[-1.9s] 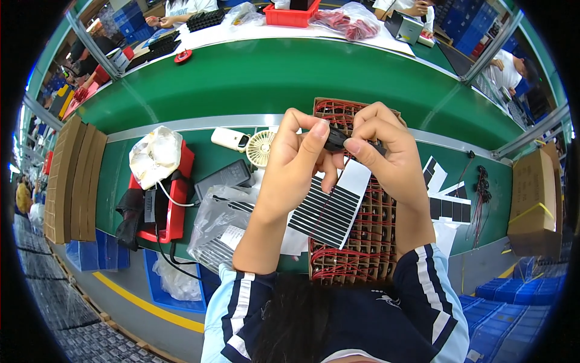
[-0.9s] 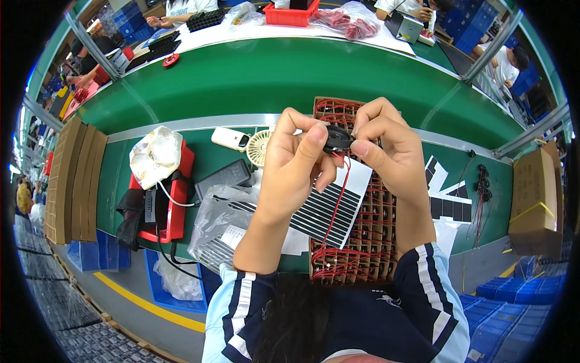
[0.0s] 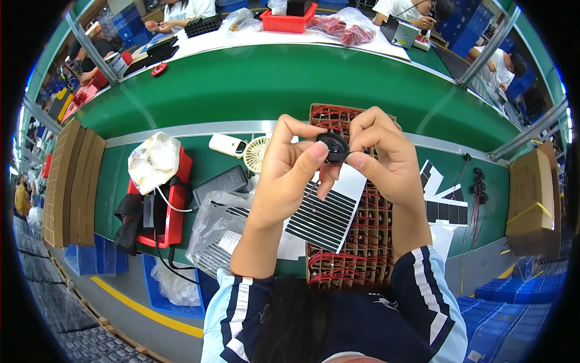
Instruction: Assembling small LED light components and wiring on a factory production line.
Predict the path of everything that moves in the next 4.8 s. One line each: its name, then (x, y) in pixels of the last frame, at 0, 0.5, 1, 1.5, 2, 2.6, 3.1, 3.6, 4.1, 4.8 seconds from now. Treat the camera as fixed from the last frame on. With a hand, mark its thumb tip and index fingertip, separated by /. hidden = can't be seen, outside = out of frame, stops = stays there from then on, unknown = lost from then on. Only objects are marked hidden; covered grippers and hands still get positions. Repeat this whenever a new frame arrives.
round black speaker with red wire: (332, 148) (328, 147) (333, 152) (326, 163) (324, 149) (324, 149) (326, 149) (319, 155) (316, 153) (310, 152)
left hand: (319, 144)/(316, 133) (314, 139)/(324, 131) (311, 132)/(325, 108) (312, 145)/(315, 116) (309, 137)/(306, 112) (309, 133)/(301, 114) (312, 133)/(316, 113) (303, 130)/(310, 112) (297, 126)/(307, 113) (299, 124)/(313, 116)
right hand: (347, 164)/(353, 155) (336, 169)/(364, 158) (329, 177)/(330, 135) (321, 183)/(332, 138) (324, 174)/(327, 127) (319, 171)/(326, 124) (317, 169)/(325, 128) (316, 174)/(320, 129) (312, 173)/(314, 132) (313, 170)/(317, 132)

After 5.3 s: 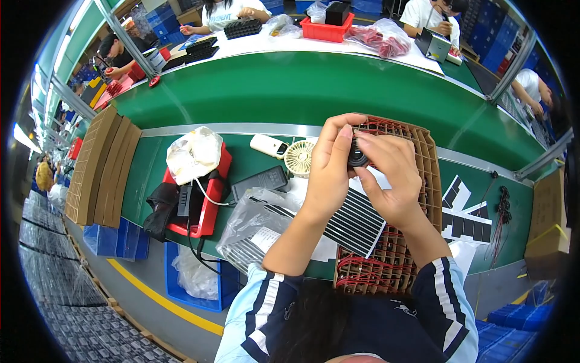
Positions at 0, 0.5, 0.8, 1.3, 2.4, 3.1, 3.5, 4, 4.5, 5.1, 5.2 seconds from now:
round black speaker with red wire: (357, 151) (375, 140) (371, 148) (338, 132) (291, 135) (316, 134) (313, 132) (321, 134) (350, 141) (372, 153) (367, 155)
small black adhesive pad: hidden hidden hidden hidden hidden hidden hidden hidden (435, 155) (378, 157) (373, 158)
left hand: (344, 128)/(361, 122) (349, 146)/(342, 111) (373, 166)/(380, 125) (347, 140)/(344, 128) (282, 130)/(295, 107) (312, 137)/(311, 108) (316, 136)/(311, 106) (329, 142)/(326, 115) (361, 155)/(348, 125) (379, 171)/(368, 135) (380, 172)/(368, 137)
right hand: (359, 168)/(360, 143) (379, 154)/(386, 122) (384, 156)/(384, 129) (382, 144)/(384, 119) (464, 219)/(466, 214) (456, 193)/(461, 192) (455, 190)/(459, 188) (462, 189)/(463, 191) (444, 152)/(442, 154) (389, 159)/(386, 155) (387, 159)/(384, 155)

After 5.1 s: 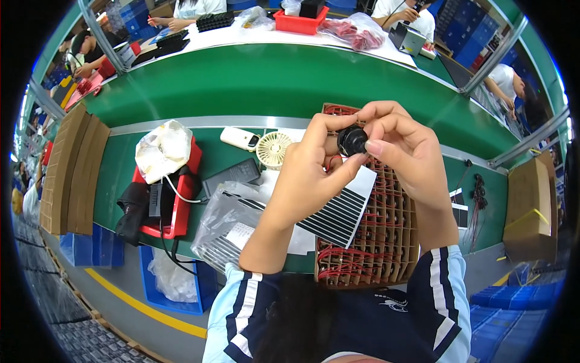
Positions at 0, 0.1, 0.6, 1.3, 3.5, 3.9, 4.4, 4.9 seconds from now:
round black speaker with red wire: (353, 141) (347, 142) (350, 145) (370, 165) hidden hidden hidden hidden
round black speaker with red wire: hidden hidden hidden hidden (403, 169) (422, 152) (378, 133) (340, 137)
small black adhesive pad: (360, 144) (355, 145) (356, 146) (375, 168) hidden hidden hidden hidden
left hand: (360, 159)/(347, 123) (361, 160)/(347, 124) (362, 159)/(348, 129) (374, 179)/(362, 144) (366, 165)/(368, 153) (365, 154)/(366, 139) (368, 127)/(376, 127) (341, 141)/(342, 131)
right hand: (372, 146)/(368, 142) (370, 146)/(366, 142) (367, 146)/(367, 143) (366, 208)/(341, 155) (408, 174)/(408, 168) (424, 152)/(423, 148) (364, 177)/(361, 164) (336, 194)/(337, 174)

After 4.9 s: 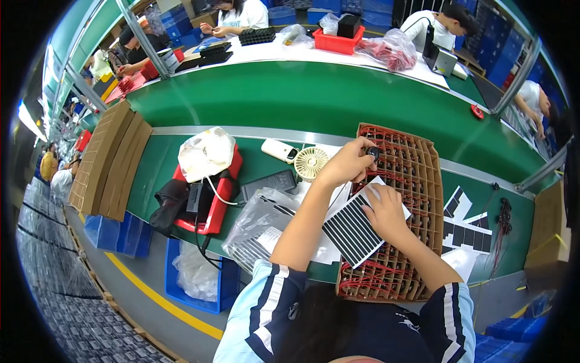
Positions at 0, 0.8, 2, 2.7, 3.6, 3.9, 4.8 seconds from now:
round black speaker with red wire: (372, 153) (374, 167) (378, 166) (383, 149) (389, 176) (393, 172) (395, 166)
black adhesive foam strip: hidden hidden (425, 270) (412, 209) (405, 185) (405, 182) (414, 180)
left hand: (373, 157)/(374, 148) (376, 168)/(377, 163) (381, 165)/(381, 157) (385, 161)/(385, 132) (395, 190)/(379, 164) (396, 189)/(382, 160) (395, 173)/(381, 152)
right hand: (366, 208)/(368, 188) (366, 205)/(362, 192) (430, 253)/(439, 234) (403, 181)/(401, 171) (404, 183)/(408, 173) (404, 178)/(411, 167) (407, 184)/(414, 180)

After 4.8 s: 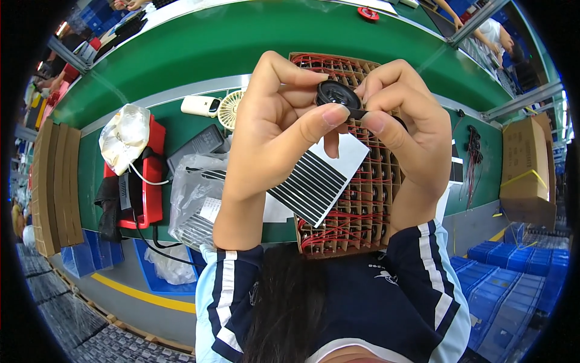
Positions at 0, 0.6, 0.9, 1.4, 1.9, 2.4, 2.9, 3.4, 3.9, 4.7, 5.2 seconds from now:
round black speaker with red wire: (338, 97) (354, 115) (341, 88) (344, 99) (337, 94) (340, 99) (343, 98) (343, 101) (337, 89) (354, 100) (349, 101)
black adhesive foam strip: (372, 115) (399, 117) (392, 107) (388, 108) (344, 92) (344, 97) (350, 101) hidden hidden hidden hidden
left hand: (340, 109)/(312, 80) (327, 105)/(339, 93) (341, 94)/(336, 70) (332, 81)/(335, 82) (322, 75)/(317, 79) (330, 80)/(331, 89) (339, 89)/(346, 94) (357, 115)/(340, 99) (344, 101)/(321, 78) (344, 87)/(336, 88) (351, 100)/(341, 92)
right hand: (362, 121)/(371, 114) (366, 128)/(374, 118) (356, 115)/(367, 109) (352, 110)/(358, 104) (353, 99)/(353, 97) (355, 104)/(354, 104) (359, 102)/(357, 108) (362, 108)/(371, 114) (355, 101)/(365, 106) (362, 100)/(370, 107) (367, 104)/(368, 114)

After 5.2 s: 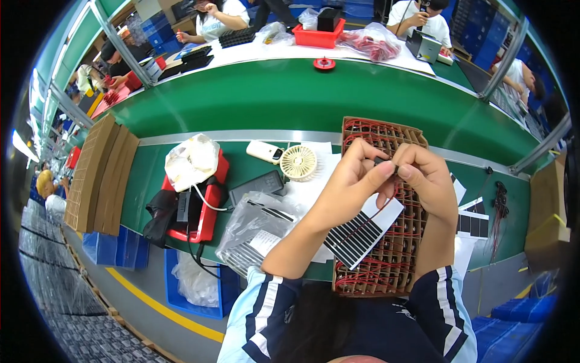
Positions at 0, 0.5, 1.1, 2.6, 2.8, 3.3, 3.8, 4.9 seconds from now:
round black speaker with red wire: (387, 167) (381, 162) (385, 164) (368, 179) (367, 178) (366, 171) stops
left hand: (388, 167)/(382, 160) (382, 159)/(369, 146) (380, 159)/(381, 148) (360, 149)/(366, 128) (356, 154)/(364, 132) (356, 155)/(360, 132) (357, 144)/(364, 132) (356, 140)/(364, 133)
right hand: (399, 170)/(400, 177) (390, 167)/(398, 171) (386, 178)/(398, 172) (364, 199)/(367, 158) (365, 196)/(372, 159) (368, 188)/(375, 152) (358, 192)/(368, 148) (360, 183)/(372, 151)

